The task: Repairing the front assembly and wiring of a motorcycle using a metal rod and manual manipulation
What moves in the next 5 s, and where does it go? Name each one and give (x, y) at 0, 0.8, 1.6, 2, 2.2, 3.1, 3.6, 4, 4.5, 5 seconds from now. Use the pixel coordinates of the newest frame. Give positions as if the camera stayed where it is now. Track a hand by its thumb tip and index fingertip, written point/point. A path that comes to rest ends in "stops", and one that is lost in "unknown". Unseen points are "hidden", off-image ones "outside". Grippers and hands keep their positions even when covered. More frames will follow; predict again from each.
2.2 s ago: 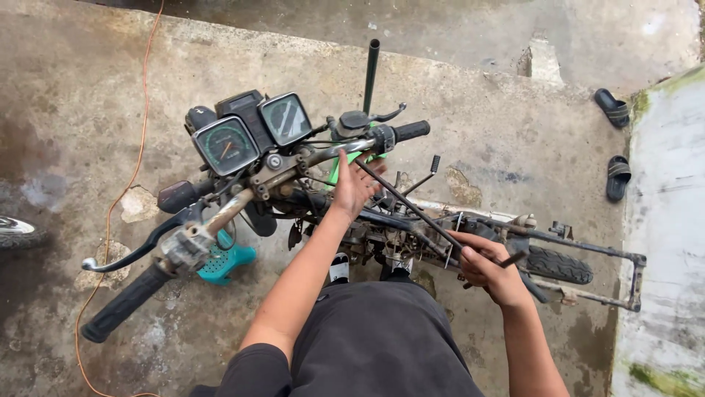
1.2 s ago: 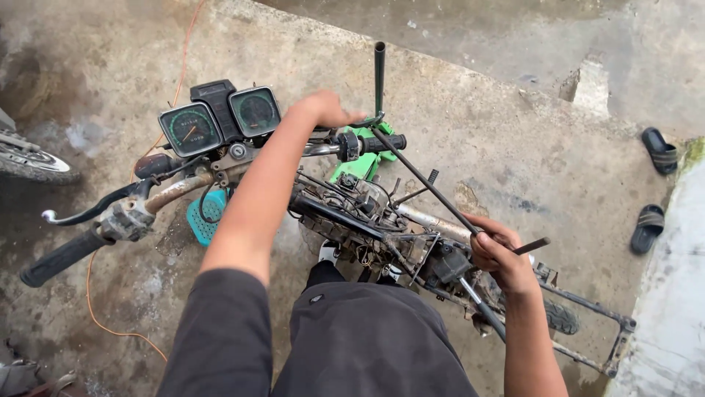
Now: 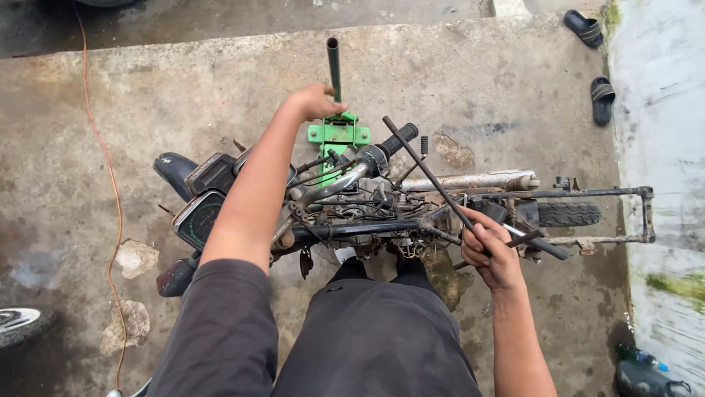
black T-handle socket wrench: (442, 191) (485, 198) (497, 191) (405, 267) (367, 319) (345, 377) (362, 325) (364, 288) (389, 269) (379, 258)
motorcycle handlebar and front assembly with gauges: (281, 204) (271, 227) (274, 230) (283, 242) (282, 253) (279, 257) (278, 234) (271, 239) (265, 239) (264, 247)
left hand: (349, 108)/(337, 95) (384, 151)/(367, 155) (350, 154)/(323, 139) (200, 349)/(188, 334) (191, 360)/(180, 331) (208, 351)/(178, 311) (238, 315)/(182, 307) (293, 326)/(244, 331) (346, 334)/(319, 319) (327, 353)/(287, 332)
right hand: (477, 227)/(459, 208) (533, 230)/(506, 215) (549, 214)/(518, 202) (468, 275)/(436, 263) (436, 330)/(406, 314) outside/(380, 380) (428, 356)/(399, 329) (436, 296)/(403, 283) (454, 271)/(421, 266) (448, 260)/(415, 256)

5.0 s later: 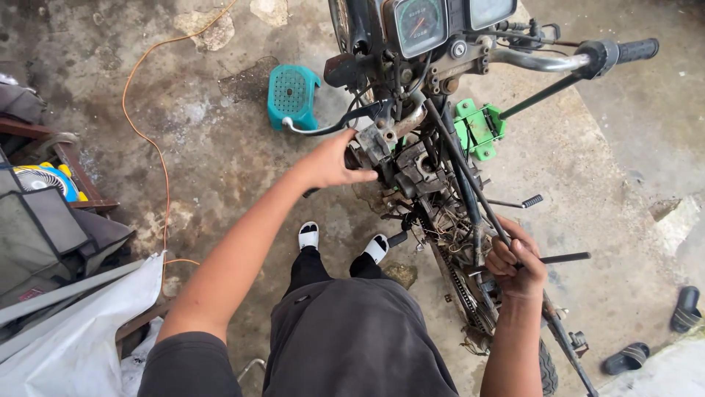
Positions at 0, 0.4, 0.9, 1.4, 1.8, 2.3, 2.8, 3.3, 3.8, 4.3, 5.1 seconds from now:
black T-handle socket wrench: (474, 185) (473, 185) (480, 184) (479, 186) (474, 184) (441, 186) (397, 202) (392, 262) (349, 291) (338, 269) (367, 217)
motorcycle handlebar and front assembly with gauges: (459, 64) (465, 63) (464, 64) (470, 63) (468, 62) (451, 59) (451, 65) (443, 80) (443, 80) (473, 81) (474, 75)
left hand: (374, 177)/(360, 138) (386, 147)/(380, 133) (381, 150)/(371, 124) (378, 104)/(363, 86) (397, 69)/(350, 76) (411, 68)/(362, 62) (399, 95)/(391, 128) (392, 179)/(403, 179) (382, 156)/(395, 159) (388, 99)/(392, 106) (390, 126)/(405, 123)
right hand: (516, 245)/(495, 216) (514, 247)/(494, 218) (521, 248)/(499, 218) (517, 245)/(495, 216) (512, 249)/(491, 217) (448, 259)/(446, 224) (385, 272)/(392, 240) (363, 327)/(378, 294) (315, 361)/(336, 327) (315, 340)/(330, 306) (356, 270)/(363, 246)

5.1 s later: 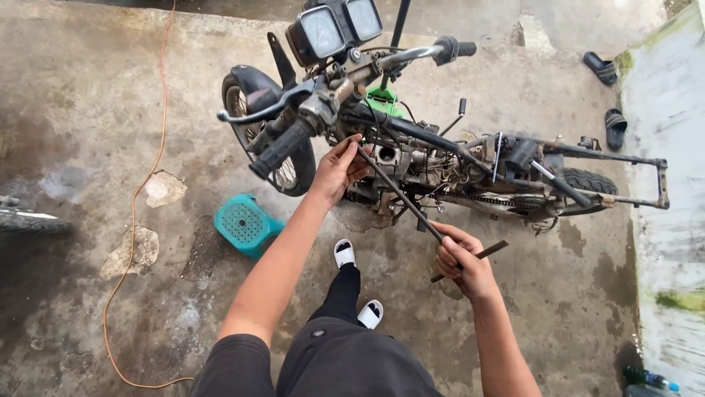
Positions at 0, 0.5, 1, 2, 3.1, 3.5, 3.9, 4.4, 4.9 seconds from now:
black T-handle socket wrench: (411, 205) (451, 135) (464, 79) (453, 54) (417, 78) (413, 84) (408, 99) (406, 102) (400, 144)
motorcycle handlebar and front assembly with gauges: (361, 69) (361, 69) (361, 69) (352, 75) (367, 61) (371, 54) (374, 52) (358, 67) (357, 63)
left hand: (357, 144)/(361, 134) (510, 169)/(557, 180) (596, 43)/(629, 23) (261, 122)/(253, 128) (309, 96)/(269, 106) (327, 110)/(278, 99) (304, 101)/(282, 96) (284, 160)/(272, 162) (302, 148)/(289, 129)
right hand: (448, 239)/(432, 223) (493, 166)/(473, 159) (524, 93)/(494, 90) (504, 57)/(482, 57) (481, 67)/(454, 70) (479, 63)/(451, 70) (470, 76)/(445, 82) (480, 93)/(452, 94) (466, 165)/(443, 157)

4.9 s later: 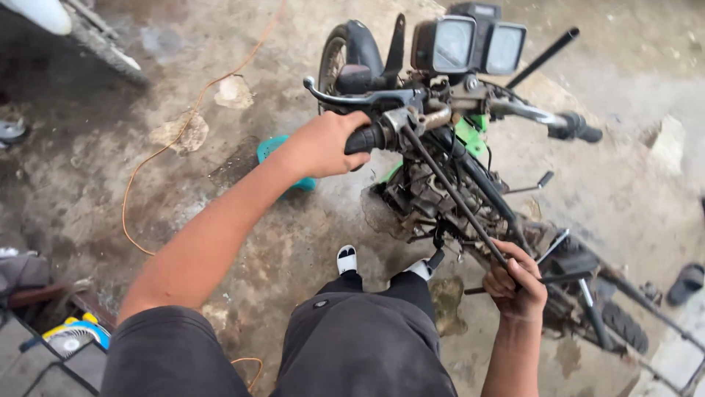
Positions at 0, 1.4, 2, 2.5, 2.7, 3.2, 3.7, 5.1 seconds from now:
black T-handle socket wrench: (460, 204) (382, 242) (388, 212) (381, 180) (383, 177) (375, 165) (373, 164) (380, 149)
motorcycle handlebar and front assembly with gauges: (468, 99) (451, 96) stops
left hand: (365, 158)/(364, 132) (368, 132)/(388, 115) (381, 134)/(383, 107) (382, 146)/(396, 135) (379, 152)/(397, 138) (382, 142)/(399, 128) (384, 145)/(401, 131) (380, 145)/(391, 131)
right hand: (512, 266)/(494, 243) (370, 297)/(369, 275) (369, 251)/(372, 237) (371, 215)/(379, 207) (372, 206)/(382, 200) (363, 186)/(373, 179) (360, 183)/(368, 177) (368, 166)/(368, 157)

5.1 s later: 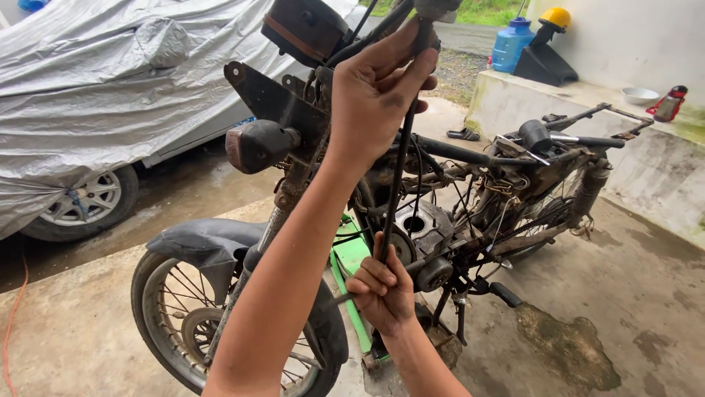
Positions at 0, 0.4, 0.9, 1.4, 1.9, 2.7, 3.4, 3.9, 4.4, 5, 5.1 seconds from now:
black T-handle socket wrench: (402, 154) (423, 189) (402, 188) (400, 157) (404, 194) (484, 232) (699, 189) (638, 122) (523, 85) (518, 57) (521, 57)
left hand: (432, 70)/(424, 28) (390, 154)/(389, 114) (386, 160)/(384, 116) (410, 111)/(396, 53) (403, 169)/(396, 121) (419, 146)/(419, 143) (505, 146)/(501, 159) (474, 137)/(453, 139) (432, 149)/(423, 156) (518, 62)/(505, 69) (520, 57)/(507, 65)
right hand: (391, 251)/(380, 236) (418, 273)/(406, 258) (411, 268)/(398, 251) (400, 229)/(390, 210) (422, 273)/(411, 257) (535, 262)/(506, 251) outside outside (581, 3)/(571, 29) (491, 22)/(507, 45) (490, 25)/(505, 46)

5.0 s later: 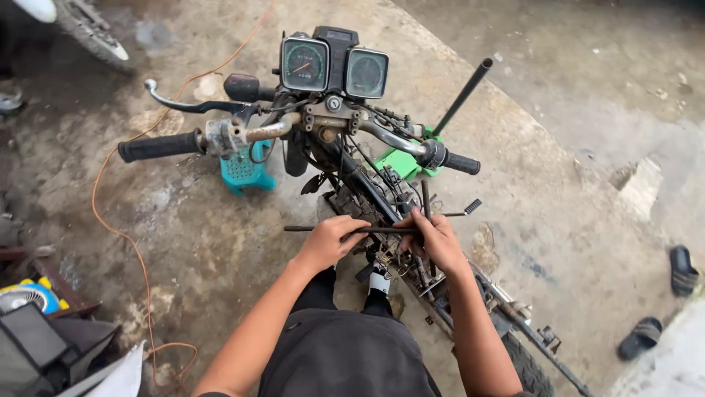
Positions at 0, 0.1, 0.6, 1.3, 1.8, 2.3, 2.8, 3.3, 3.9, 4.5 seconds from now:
black T-handle socket wrench: (361, 229) (358, 230) (352, 233) (344, 222) (309, 225) (314, 218) (327, 205) (333, 208) (325, 213) (303, 214)
left hand: (363, 231)/(368, 225) (360, 231)/(365, 224) (356, 232)/(360, 225) (359, 226)/(356, 223) (326, 227)/(325, 225) (331, 216)/(330, 216) (342, 205)/(341, 206) (349, 211)/(347, 210) (343, 213)/(343, 213) (317, 214)/(319, 214)
right hand: (415, 208)/(396, 225) (414, 208)/(395, 224) (414, 218)/(401, 225) (414, 189)/(434, 154) (415, 175)/(424, 145) (407, 140)/(411, 154) (423, 121)/(411, 155) (409, 107)/(408, 154) (415, 109)/(409, 150) (438, 175)/(430, 169)

